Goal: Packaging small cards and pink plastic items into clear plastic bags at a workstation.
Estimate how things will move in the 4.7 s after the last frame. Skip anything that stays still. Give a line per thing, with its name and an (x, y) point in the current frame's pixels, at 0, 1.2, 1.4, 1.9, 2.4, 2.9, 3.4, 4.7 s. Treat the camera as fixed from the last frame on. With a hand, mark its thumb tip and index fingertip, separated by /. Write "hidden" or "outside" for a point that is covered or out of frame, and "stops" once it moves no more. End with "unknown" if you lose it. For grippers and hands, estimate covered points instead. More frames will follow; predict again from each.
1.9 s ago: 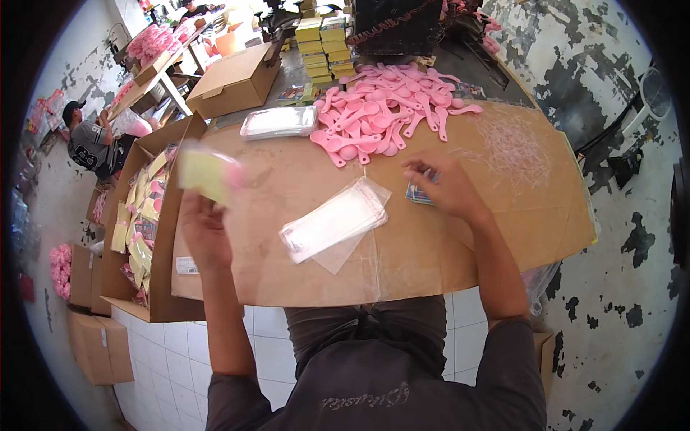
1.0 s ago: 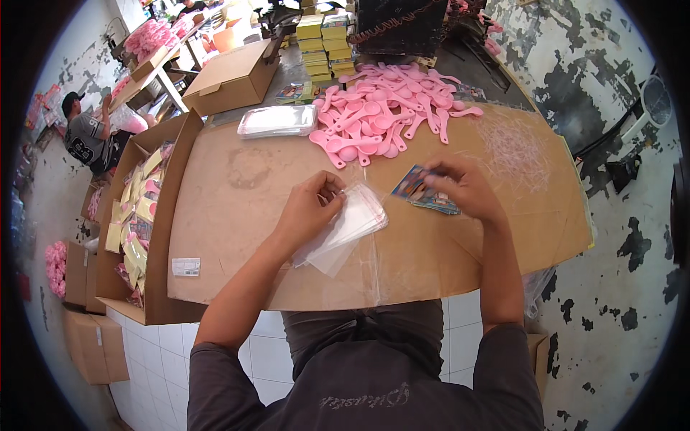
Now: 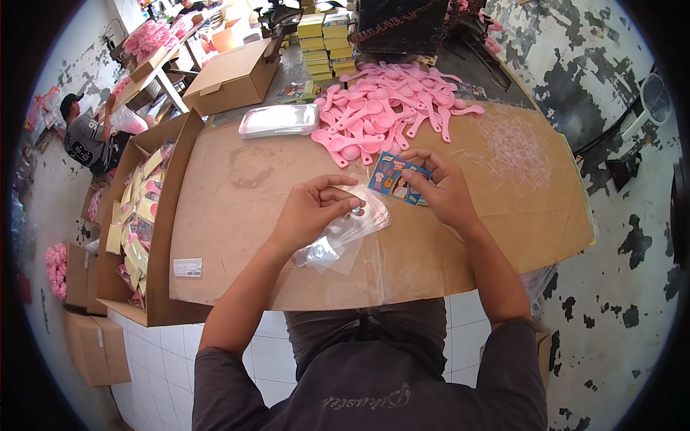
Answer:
blue picture card with yellow back: (399, 179) (351, 222) (355, 219) (350, 225) (353, 231) (353, 236) (352, 241) (368, 235)
clear plastic bag: (336, 228) (347, 226) (351, 223) (350, 225) (350, 233) (352, 235) (353, 234) (365, 229)
pink plastic scoop: hidden hidden hidden (404, 169) (395, 182) (395, 196) (364, 223) (374, 202)
left hand: (354, 200)/(355, 183) (360, 207)/(362, 185) (358, 202)/(363, 185) (355, 200)/(360, 181) (361, 203)/(365, 203) (364, 208)/(367, 206) (362, 201)/(372, 208) (368, 192)/(371, 168)
right hand: (403, 176)/(398, 160) (424, 139)/(425, 139) (449, 122)/(456, 123) (412, 172)/(406, 169) (409, 180)/(402, 173) (403, 193)/(395, 186) (380, 185)/(347, 171) (384, 164)/(384, 156)

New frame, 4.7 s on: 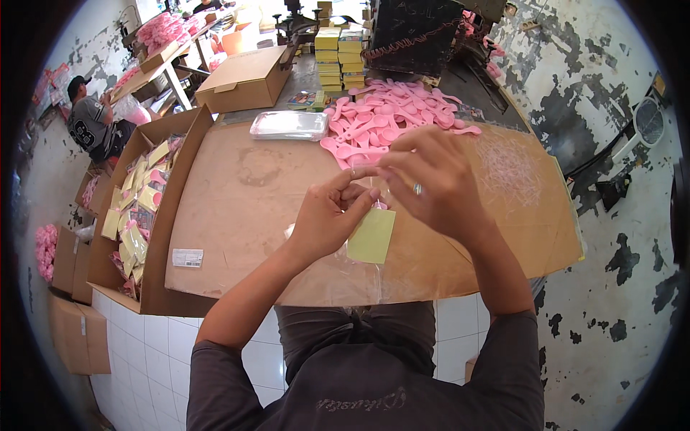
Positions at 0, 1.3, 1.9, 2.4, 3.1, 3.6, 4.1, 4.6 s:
blue picture card with yellow back: (371, 235) (366, 225) (372, 222) (372, 225) (369, 223) (301, 195) hidden hidden
clear plastic bag: (370, 228) (366, 221) (372, 221) (372, 224) (369, 223) (298, 193) hidden hidden
pink plastic scoop: (379, 205) (369, 199) (371, 220) (372, 223) (370, 221) hidden hidden hidden
left hand: (375, 194)/(378, 173) (357, 191)/(360, 187) (354, 198)/(355, 191) (351, 201)/(355, 195) (351, 198)/(353, 191) (272, 202)/(274, 196) (339, 209)/(331, 192) (339, 200)/(341, 192)
right hand: (393, 169)/(394, 161) (397, 205)/(390, 184) (386, 195)/(378, 189) (390, 200)/(382, 194) (387, 209)/(378, 191) (406, 205)/(400, 192) (444, 196)/(443, 182) (449, 186)/(451, 178)

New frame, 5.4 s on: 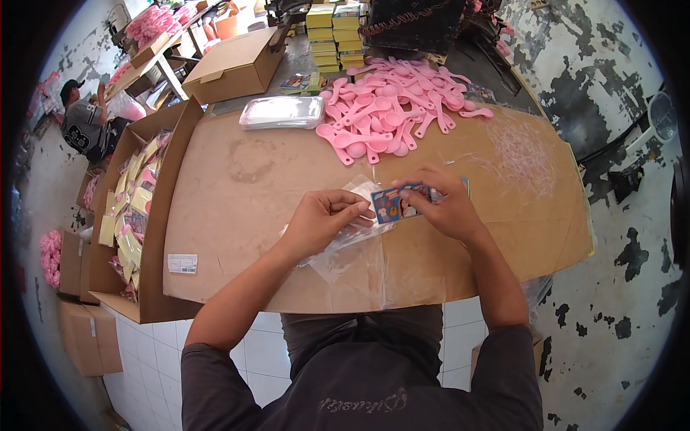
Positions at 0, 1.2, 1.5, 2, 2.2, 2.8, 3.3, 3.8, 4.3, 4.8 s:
blue picture card with yellow back: (401, 203) (349, 229) (354, 227) (356, 241) (353, 240) (361, 233) (382, 248) (379, 254) (384, 272) (376, 249)
clear plastic bag: (343, 234) (345, 235) (351, 234) (353, 243) (352, 240) (357, 230) (400, 226) (387, 230) (385, 243) (374, 233)
pink plastic scoop: hidden hidden (426, 161) (398, 178) (401, 179) (355, 229) (403, 226) (380, 244) (372, 242) (365, 240)
left hand: (365, 206)/(369, 207) (356, 200)/(358, 197) (357, 199)/(360, 196) (365, 211)/(372, 200) (366, 210)/(372, 198) (360, 201)/(370, 197) (362, 204)/(371, 182) (387, 203)/(392, 170) (389, 204)/(390, 178) (381, 203)/(384, 184)
right hand: (407, 194)/(402, 181) (474, 113)/(467, 105) (433, 145)/(432, 118) (409, 160)/(412, 132) (411, 162)/(415, 135) (384, 195)/(379, 175) (409, 196)/(408, 191) (403, 175)/(400, 171) (404, 191)/(401, 176) (463, 169)/(463, 167)

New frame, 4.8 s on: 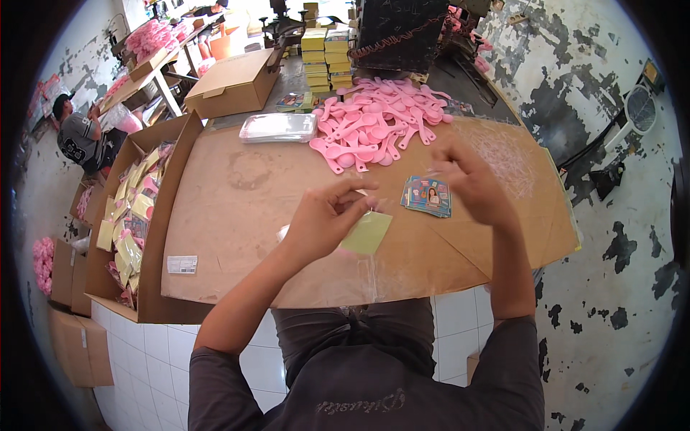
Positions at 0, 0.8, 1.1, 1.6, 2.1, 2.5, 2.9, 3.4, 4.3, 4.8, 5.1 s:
blue picture card with yellow back: (367, 233) (362, 227) (374, 219) (372, 220) (369, 217) (350, 220) hidden hidden hidden hidden hidden
clear plastic bag: (364, 228) (361, 226) (373, 221) (371, 222) (369, 220) (350, 224) hidden hidden hidden hidden hidden
blue picture card with yellow back: (428, 195) (428, 195) (428, 195) (428, 195) (428, 195) (428, 195) (428, 195) (419, 184) (367, 211) (350, 221) (351, 225)
left hand: (370, 203)/(372, 187) (354, 191)/(357, 180) (354, 197)/(359, 190) (351, 200)/(358, 195) (350, 200)/(354, 192) (329, 225)/(330, 210) (269, 191)/(271, 174) (343, 200)/(337, 195) (364, 215)/(360, 185) (356, 204)/(354, 184) (358, 207)/(360, 193)
right hand: (440, 170)/(441, 168) (386, 203)/(381, 191) (383, 197)/(376, 191) (390, 195)/(381, 192) (384, 207)/(376, 188) (393, 209)/(382, 181) (440, 194)/(439, 178) (431, 188)/(432, 180) (381, 209)/(377, 199) (410, 141)/(412, 135) (421, 129)/(426, 127)

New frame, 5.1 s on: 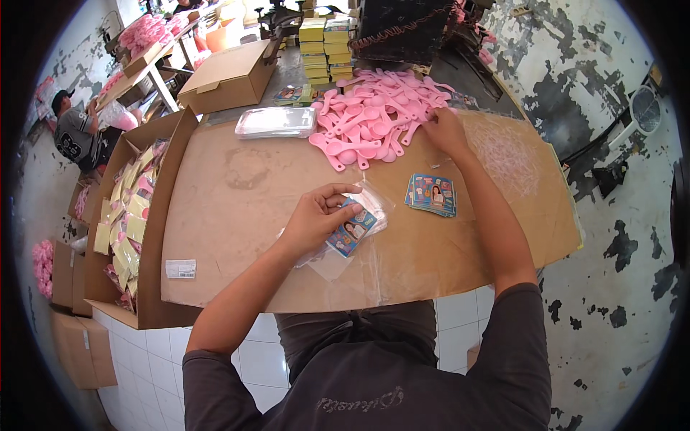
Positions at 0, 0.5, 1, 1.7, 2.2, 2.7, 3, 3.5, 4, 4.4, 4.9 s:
blue picture card with yellow back: (351, 227) (351, 222) (357, 242) (381, 219) (375, 251) (380, 246) (355, 242) (370, 227) (375, 220) stops
clear plastic bag: (348, 230) (350, 226) (354, 240) (380, 213) (372, 238) (375, 237) (355, 231) (365, 221) (372, 221) (372, 224) (369, 230)
pink plastic scoop: hidden (396, 189) (358, 236) (379, 214) (381, 218) (384, 225) (363, 206) (365, 221) (374, 235) (374, 240) (369, 247)
left hand: (358, 207)/(359, 191) (358, 206)/(360, 191) (365, 221)/(372, 209) (371, 223)/(374, 171) (378, 198)/(385, 181) (374, 208)/(373, 188) (364, 195)/(363, 186) (364, 176)/(369, 177) (353, 198)/(355, 190) (349, 208)/(355, 199) (346, 207)/(354, 202)
right hand: (422, 122)/(427, 120) (406, 184)/(399, 179) (383, 209)/(357, 189) (391, 175)/(386, 165) (391, 175)/(389, 163) (388, 185)/(385, 177) (485, 168)/(481, 169) (424, 183)/(418, 168) (384, 196)/(377, 191) (388, 198)/(380, 192) (390, 206)/(378, 201)

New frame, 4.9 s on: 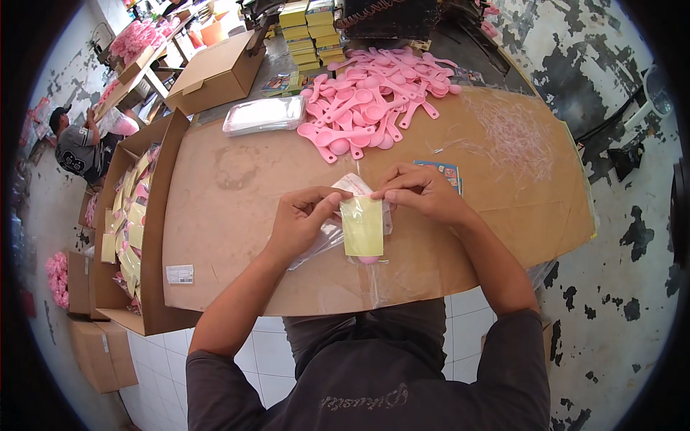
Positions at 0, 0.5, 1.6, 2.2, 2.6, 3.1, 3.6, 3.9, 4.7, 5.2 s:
blue picture card with yellow back: (442, 177) (442, 177) (442, 177) (371, 193) (373, 213) (381, 178) (360, 194) (330, 222) (331, 233) (336, 247)
clear plastic bag: hidden hidden (335, 214) (334, 223) (326, 219) (332, 225) (338, 228) (333, 227) (338, 231) (343, 243)
pink plastic scoop: hidden hidden hidden hidden hidden hidden hidden hidden (408, 158) (381, 196)
left hand: (340, 203)/(349, 197) (342, 197)/(344, 185) (334, 197)/(329, 181) (335, 194)/(332, 188) (325, 187)/(323, 182) (347, 205)/(340, 176) (352, 205)/(346, 173) (344, 199)/(339, 174) (346, 200)/(351, 181) (355, 215)/(362, 200)
right hand: (388, 200)/(375, 195) (381, 215)/(364, 183) (447, 173)/(448, 160) (389, 182)/(388, 177) (382, 199)/(376, 194) (393, 167)/(387, 156) (378, 183)/(370, 170) (383, 180)/(375, 173) (443, 144)/(435, 141) (419, 179)/(408, 178)

